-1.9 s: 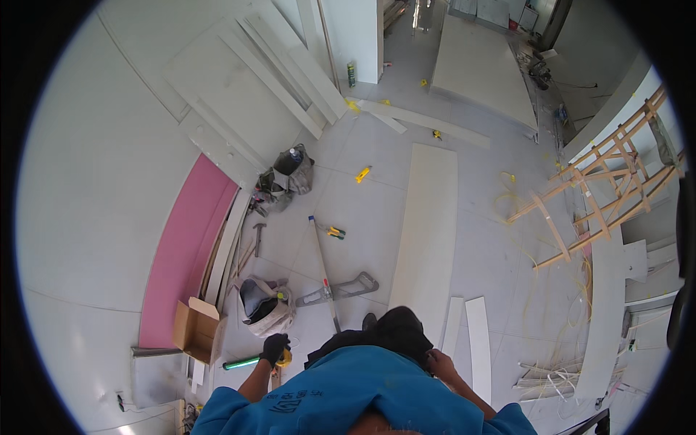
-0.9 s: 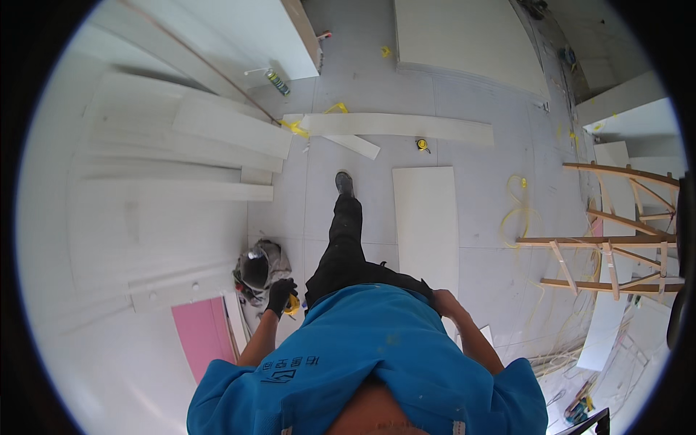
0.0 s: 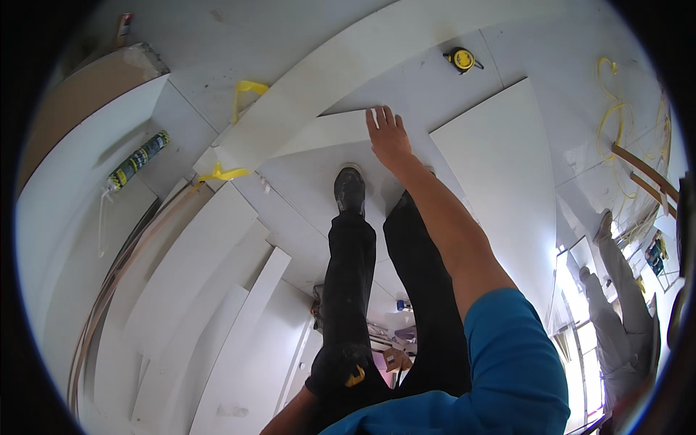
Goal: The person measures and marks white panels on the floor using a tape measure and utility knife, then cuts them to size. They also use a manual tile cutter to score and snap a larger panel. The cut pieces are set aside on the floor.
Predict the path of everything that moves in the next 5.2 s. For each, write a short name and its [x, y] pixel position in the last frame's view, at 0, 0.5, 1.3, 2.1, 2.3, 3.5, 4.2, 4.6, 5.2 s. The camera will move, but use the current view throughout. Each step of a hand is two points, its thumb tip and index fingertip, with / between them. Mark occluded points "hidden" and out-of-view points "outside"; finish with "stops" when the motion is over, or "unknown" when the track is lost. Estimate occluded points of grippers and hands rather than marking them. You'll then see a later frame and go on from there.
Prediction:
yellow tape measure: [355, 376] [357, 366] [324, 340] [367, 305] [469, 339] [525, 363] [526, 348] [523, 309] [525, 308]
yellow utility knife: [400, 253] [400, 253] [400, 253] [368, 299] [353, 361] [508, 380] [520, 353] [513, 327] [513, 320]
short narrow white panel strip: [332, 130] [341, 184] [338, 296] [399, 271] [499, 323] [538, 361] [536, 344] [530, 315] [531, 313]
left hand: [354, 357]/[360, 356] [351, 351]/[352, 339] [373, 307]/[364, 304] [419, 289]/[404, 291] [499, 331]/[484, 329] [532, 360]/[529, 359] [530, 346]/[526, 344] [523, 311]/[525, 307] [533, 308]/[543, 304]
right hand: [378, 142]/[371, 114] [386, 208]/[385, 178] [427, 310]/[419, 298] [369, 296]/[363, 294] [353, 358]/[344, 355] [511, 384]/[509, 381] [519, 354]/[519, 354] [513, 327]/[512, 326] [514, 321]/[512, 321]

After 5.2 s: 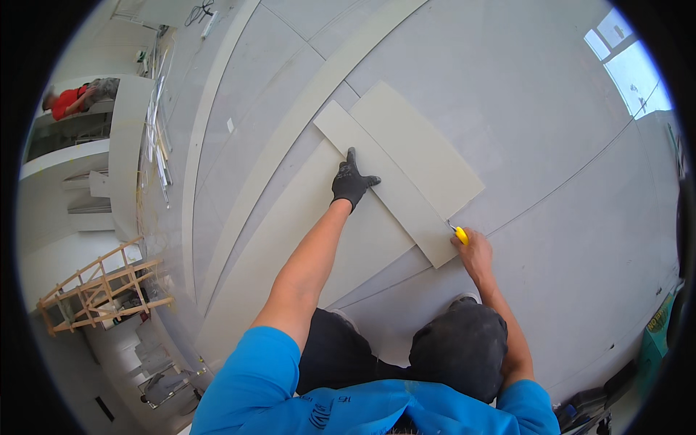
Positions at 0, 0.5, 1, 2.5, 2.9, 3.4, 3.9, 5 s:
yellow utility knife: [460, 234] [453, 227] [457, 225] [464, 229] [464, 228] [466, 229] [467, 228] [385, 143]
left hand: [377, 182]/[346, 149] [370, 177]/[337, 148] [371, 177]/[337, 151] [345, 148]/[318, 128] [345, 146]/[319, 125] [364, 170]/[337, 125] [409, 209]/[374, 161] [413, 208]/[379, 162]
right hand: [454, 238]/[462, 239] [448, 233]/[456, 235] [449, 232]/[460, 233] [455, 235]/[465, 234] [454, 235]/[464, 236] [456, 235]/[464, 235] [457, 235]/[469, 237] [392, 155]/[393, 147]

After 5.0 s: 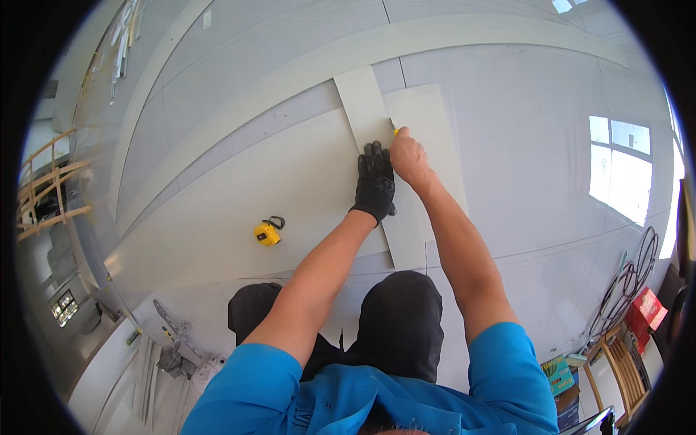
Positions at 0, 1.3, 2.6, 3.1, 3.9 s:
yellow utility knife: [396, 132] [402, 134] [405, 133] [407, 173] [408, 232]
short narrow white panel strip: [383, 163] [377, 165] [379, 164] [386, 179] [379, 195]
left hand: [393, 207]/[384, 150] [394, 208]/[385, 151] [394, 207]/[386, 151] [394, 205]/[386, 146] [285, 207]/[286, 177]
right hand: [398, 149]/[403, 142] [392, 121]/[398, 113] [395, 122]/[399, 117] [441, 293]/[448, 291] [396, 242]/[412, 236]

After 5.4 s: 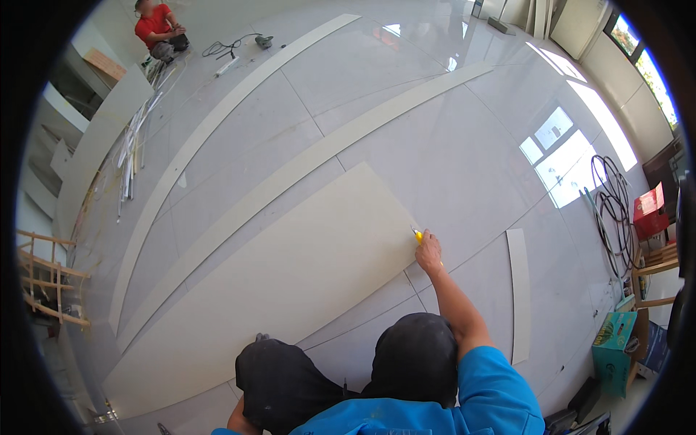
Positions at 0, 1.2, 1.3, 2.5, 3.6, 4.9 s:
yellow utility knife: [419, 236] [443, 165] [437, 165] [395, 129] [353, 229] [349, 66]
long wide white panel: [277, 288] [239, 278] [240, 274] [213, 258] [232, 243] [234, 245]
small white rectangular panel offcut: hidden hidden hidden [380, 163] [390, 182] [390, 182]
right hand: [422, 245]/[426, 234] [430, 174]/[433, 157] [428, 171]/[432, 156] [392, 136]/[399, 132] [346, 219]/[347, 222] [349, 57]/[344, 69]

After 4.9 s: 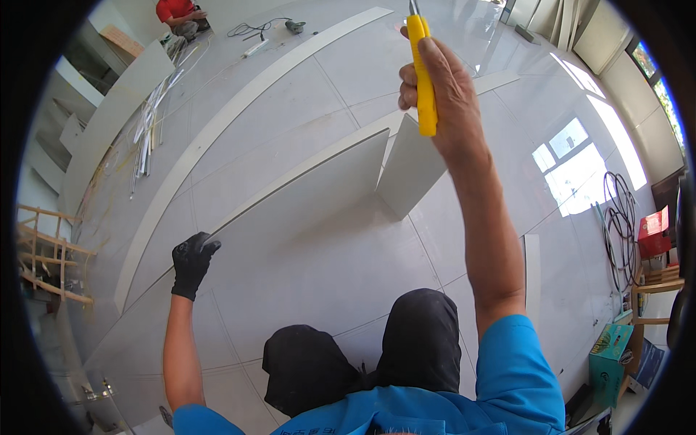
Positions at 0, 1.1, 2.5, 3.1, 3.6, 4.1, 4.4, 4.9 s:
yellow utility knife: [422, 71] [460, 255] [294, 150] [292, 145] [295, 141] [291, 177] [322, 241] [401, 211]
long wide white panel: [266, 228] [238, 221] [199, 250] [203, 259] [189, 259] [213, 270] [231, 281] [264, 301]
left hand: [213, 245]/[209, 239] [214, 225]/[196, 211] [234, 200]/[222, 188] [186, 238]/[171, 227] [208, 297]/[185, 299] [154, 259]/[169, 266] [160, 308]/[164, 303] [243, 359]/[243, 355]
right hand: [425, 64]/[416, 73] [458, 260]/[461, 260] [310, 147]/[287, 131] [307, 140]/[296, 133] [308, 138]/[302, 133] [307, 165]/[296, 162] [338, 227]/[326, 225] [401, 225]/[409, 223]

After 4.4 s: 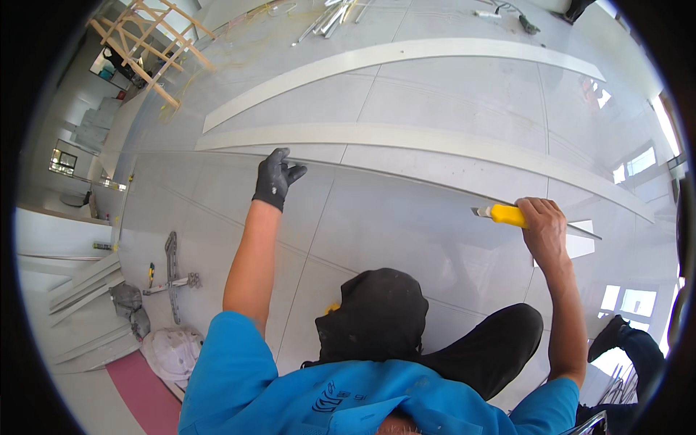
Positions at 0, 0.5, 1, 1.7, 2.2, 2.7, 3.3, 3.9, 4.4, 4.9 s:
yellow utility knife: [507, 215] [538, 240] [533, 230] [535, 311] [558, 397] [608, 343] [291, 282] [141, 185] [150, 201] [179, 213]
long wide white panel: [348, 179] [353, 218] [372, 236] [319, 228] stops
small white rectangular panel offcut: [577, 239] [577, 239] [569, 236] [590, 277] [590, 277] [590, 277] hidden hidden hidden hidden
left hand: [283, 150]/[289, 149] [300, 250]/[302, 247] [296, 264]/[298, 267] [395, 342]/[393, 333] [361, 370]/[357, 357] [252, 424]/[248, 425] outside [161, 384]/[168, 384] [177, 339]/[178, 337] [189, 290]/[196, 301]
right hand: [525, 215]/[521, 206] [531, 250]/[535, 254] [531, 240]/[534, 234] [529, 314]/[529, 317] [555, 410]/[544, 415] [619, 336]/[596, 363] [276, 286]/[311, 293] [137, 197]/[145, 192] [149, 208]/[154, 203] [179, 219]/[183, 214]

